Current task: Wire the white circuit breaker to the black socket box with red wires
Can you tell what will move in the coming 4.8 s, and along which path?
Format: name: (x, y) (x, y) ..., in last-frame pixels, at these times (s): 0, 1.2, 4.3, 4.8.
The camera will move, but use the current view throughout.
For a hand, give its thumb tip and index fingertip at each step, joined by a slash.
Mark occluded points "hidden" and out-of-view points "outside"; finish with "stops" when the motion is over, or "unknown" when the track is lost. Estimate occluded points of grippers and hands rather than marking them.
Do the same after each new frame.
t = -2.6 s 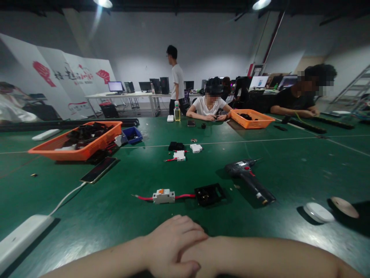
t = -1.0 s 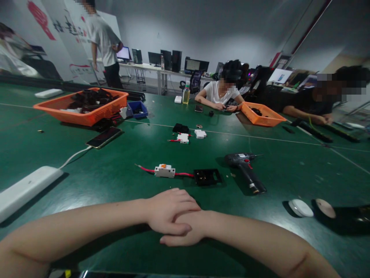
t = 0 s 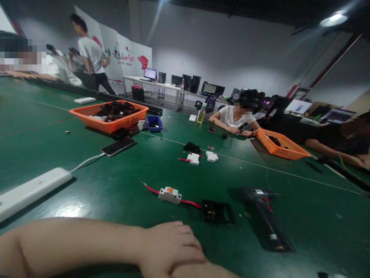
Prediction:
left hand: outside/(209, 264) outside/(212, 266) outside unknown

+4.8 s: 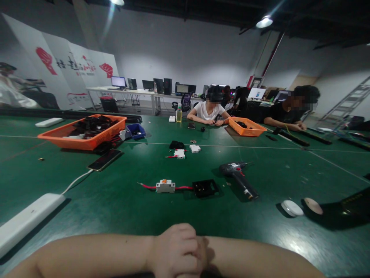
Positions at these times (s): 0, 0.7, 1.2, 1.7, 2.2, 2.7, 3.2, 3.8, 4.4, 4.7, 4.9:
white circuit breaker wired to black socket box: (179, 188) (179, 188) (179, 188) (179, 188) (179, 188) (179, 188) (179, 188) (194, 187) stops

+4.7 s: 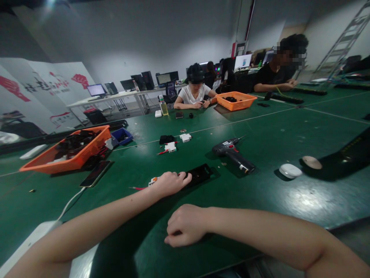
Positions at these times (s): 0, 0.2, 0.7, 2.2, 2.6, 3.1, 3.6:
white circuit breaker wired to black socket box: (186, 177) (185, 177) (177, 174) (119, 176) (119, 178) (118, 177) (117, 184)
left hand: (180, 180)/(190, 175) (180, 180)/(190, 175) (173, 178)/(183, 171) (125, 168)/(121, 169) (127, 169)/(121, 170) (127, 168)/(120, 168) (129, 163)/(126, 152)

